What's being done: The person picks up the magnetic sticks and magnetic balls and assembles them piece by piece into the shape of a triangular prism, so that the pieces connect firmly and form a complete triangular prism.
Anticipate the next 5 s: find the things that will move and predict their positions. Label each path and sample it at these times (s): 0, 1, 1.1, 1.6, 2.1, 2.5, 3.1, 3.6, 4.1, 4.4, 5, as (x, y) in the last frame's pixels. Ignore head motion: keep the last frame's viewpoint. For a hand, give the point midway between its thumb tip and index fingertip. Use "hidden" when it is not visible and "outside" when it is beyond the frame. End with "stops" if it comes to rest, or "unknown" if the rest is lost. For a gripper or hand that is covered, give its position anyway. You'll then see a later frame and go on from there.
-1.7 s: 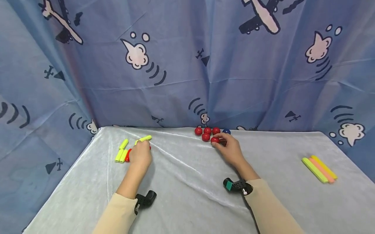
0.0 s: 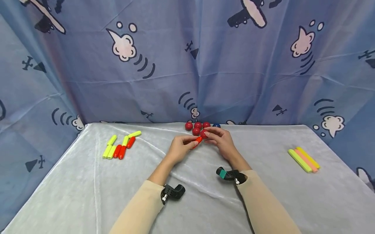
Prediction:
red magnetic stick: (199, 140) (195, 139) (197, 136) (204, 130) (202, 130) (201, 132) (205, 140) stops
yellow magnetic stick: (135, 134) (135, 134) (135, 134) (135, 134) (135, 134) (135, 134) (135, 134) (135, 132) (136, 130) (141, 118) (188, 131)
red magnetic ball: (204, 134) (206, 145) (207, 143) (211, 140) (211, 141) (208, 143) (210, 149) stops
red magnetic ball: (196, 131) (196, 131) (196, 131) (198, 130) (194, 124) (195, 124) (200, 128) stops
left hand: (205, 140) (173, 129) (173, 130) (206, 132) (201, 123) (202, 122) (189, 122) (147, 127) (143, 130) (151, 116) (197, 131)
right hand: (211, 131) (203, 138) (205, 136) (212, 130) (211, 131) (208, 132) (208, 130) stops

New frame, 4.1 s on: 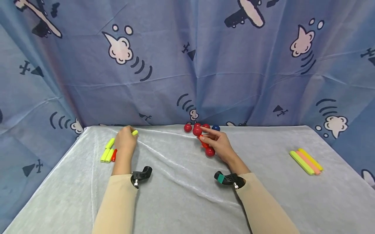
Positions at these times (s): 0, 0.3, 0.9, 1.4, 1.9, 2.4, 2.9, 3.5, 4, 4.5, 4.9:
red magnetic stick: (204, 143) (204, 143) (204, 142) (205, 142) (209, 148) (214, 142) (205, 149) (204, 150) (204, 151) (205, 148) (204, 147)
yellow magnetic stick: (134, 133) (139, 121) (186, 133) (192, 136) (197, 136) (214, 125) (205, 132) (204, 135) (204, 135) (210, 137) (209, 139)
red magnetic ball: (210, 152) (210, 151) (209, 151) (209, 151) (209, 160) (205, 149) (196, 156) (195, 156) (194, 156) (194, 151) (192, 146)
red magnetic ball: (197, 131) (197, 131) (199, 128) (198, 129) (209, 134) (224, 132) hidden hidden hidden (216, 147) (214, 149)
red magnetic ball: (187, 128) (187, 128) (187, 128) (187, 128) (187, 128) (187, 128) (188, 128) (194, 126) (197, 128) (204, 127) (203, 128)
left hand: (142, 132) (149, 118) (195, 133) (202, 137) (205, 136) (187, 130) (197, 127) (202, 126) (203, 129) (203, 152) (197, 140)
right hand: (206, 132) (206, 132) (209, 130) (208, 131) (211, 133) (221, 128) (211, 133) (208, 134) (209, 134) (214, 129) (212, 130)

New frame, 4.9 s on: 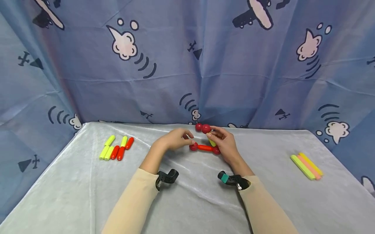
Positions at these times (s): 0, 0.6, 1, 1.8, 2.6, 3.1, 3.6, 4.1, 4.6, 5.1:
red magnetic stick: (205, 148) (205, 147) (205, 147) (205, 147) (205, 149) (201, 151) (197, 159) stops
red magnetic stick: (129, 143) (138, 138) (143, 135) (197, 135) (201, 137) (195, 141) (193, 149) stops
yellow magnetic stick: (212, 140) (211, 140) (212, 140) (213, 139) (211, 140) (204, 142) (204, 150) stops
red magnetic ball: (193, 146) (193, 146) (193, 146) (194, 144) (193, 149) (189, 152) (186, 159) stops
red magnetic ball: (216, 150) (216, 149) (216, 149) (217, 149) (216, 150) (212, 152) (211, 159) stops
red magnetic ball: (206, 129) (205, 129) (205, 129) (208, 127) (206, 128) (198, 133) (198, 142) stops
left hand: (199, 140) (143, 138) (152, 132) (207, 130) (209, 136) (203, 141) (196, 153) (166, 145) (134, 139) (134, 135)
right hand: (214, 131) (214, 131) (214, 131) (216, 128) (214, 129) (208, 136) (209, 153) (210, 158) stops

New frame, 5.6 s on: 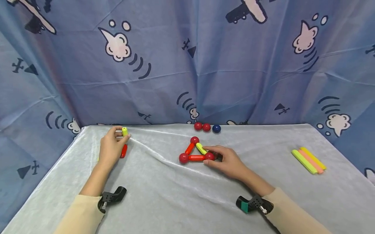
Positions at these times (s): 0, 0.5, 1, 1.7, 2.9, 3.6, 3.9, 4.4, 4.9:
red magnetic stick: (124, 151) (124, 151) (124, 151) (124, 151) (132, 133) (190, 126) (197, 130) (194, 132) (193, 133)
yellow magnetic stick: (125, 133) (168, 135) (184, 146) stops
left hand: (134, 132) (178, 138) (194, 148) (192, 151) (144, 134) (198, 124) (205, 128) (202, 131) (203, 131)

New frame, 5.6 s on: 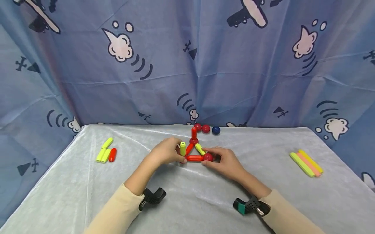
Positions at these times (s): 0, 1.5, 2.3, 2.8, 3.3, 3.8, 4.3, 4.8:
red magnetic stick: (195, 158) (190, 160) (188, 157) (190, 153) (190, 152) (193, 150) stops
red magnetic stick: (190, 148) (198, 152) (198, 153) (201, 150) stops
red magnetic stick: (194, 133) (212, 145) (212, 151) stops
red magnetic stick: (112, 155) (112, 155) (112, 155) (114, 158) (131, 143) (172, 142) (186, 148) (188, 150)
yellow magnetic stick: (200, 150) (204, 162) (199, 163) (199, 160) stops
yellow magnetic stick: (183, 149) (186, 141) (188, 138) (194, 135) (194, 135) (198, 134) stops
red magnetic ball: (182, 159) (187, 150) (188, 147) (193, 144) (193, 143) (196, 142) stops
red magnetic ball: (208, 158) (196, 171) (187, 168) (186, 163) (187, 162) stops
red magnetic ball: (194, 142) (210, 153) (209, 158) (211, 157) stops
left hand: (191, 157) (196, 148) (162, 139) (123, 147) (141, 145) (181, 140) (194, 146) (197, 149)
right hand: (207, 156) (214, 152) (211, 158) (213, 158) stops

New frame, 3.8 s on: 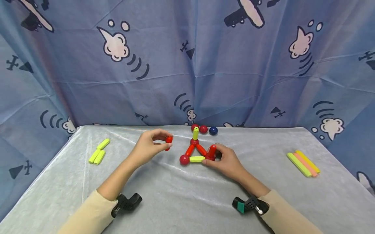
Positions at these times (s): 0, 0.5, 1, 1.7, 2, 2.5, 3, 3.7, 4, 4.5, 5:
red magnetic stick: (169, 142) (183, 148) (185, 150) stops
red magnetic ball: (203, 129) (203, 129) (203, 129) (203, 129) (203, 129) (203, 129) (203, 129) (203, 131) (205, 132) (199, 123) (184, 143)
blue magnetic ball: (213, 131) (213, 131) (213, 131) (213, 131) (213, 131) (212, 125) (198, 121) (196, 123) stops
left hand: (178, 141) (191, 147) (194, 150) (193, 156) stops
right hand: (212, 158) (212, 158) (212, 158) (216, 160) (220, 134) (217, 124) (203, 120) (207, 129) (209, 131) (204, 122) (189, 142)

